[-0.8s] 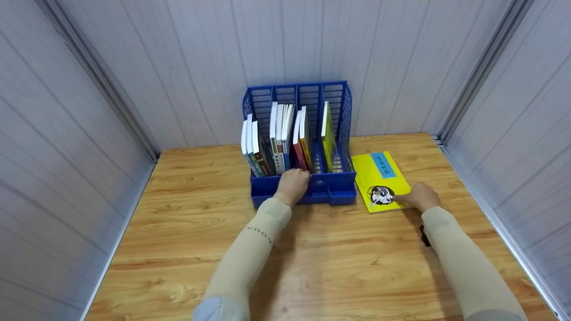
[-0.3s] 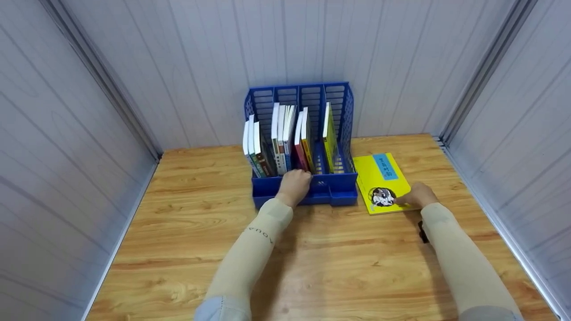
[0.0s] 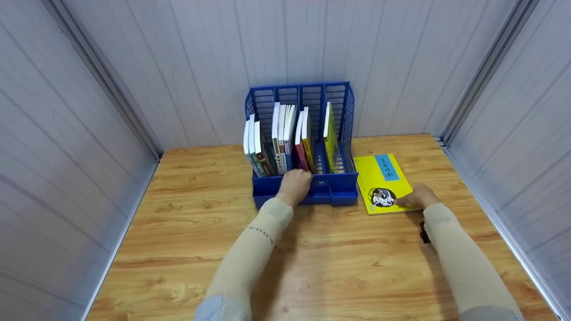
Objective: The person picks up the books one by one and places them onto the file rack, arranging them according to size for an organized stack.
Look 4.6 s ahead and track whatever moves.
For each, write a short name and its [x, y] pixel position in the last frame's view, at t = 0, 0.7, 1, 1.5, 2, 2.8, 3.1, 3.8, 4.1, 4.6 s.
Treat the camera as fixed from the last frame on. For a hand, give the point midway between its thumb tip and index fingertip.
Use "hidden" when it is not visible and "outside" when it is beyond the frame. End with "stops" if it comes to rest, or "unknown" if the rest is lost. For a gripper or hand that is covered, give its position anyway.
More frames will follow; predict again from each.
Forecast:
yellow book with blue title label: [383, 184] [383, 181] [385, 178] [397, 163] [402, 151] [383, 163] [370, 173] [353, 189] [349, 189] [343, 177]
left hand: [304, 176] [304, 176] [304, 176] [304, 177] [305, 173] [305, 159] [307, 156] [320, 168] [319, 168] [313, 158]
right hand: [403, 196] [398, 195] [398, 187] [409, 173] [417, 166] [405, 175] [396, 183] [379, 195] [375, 195] [374, 182]

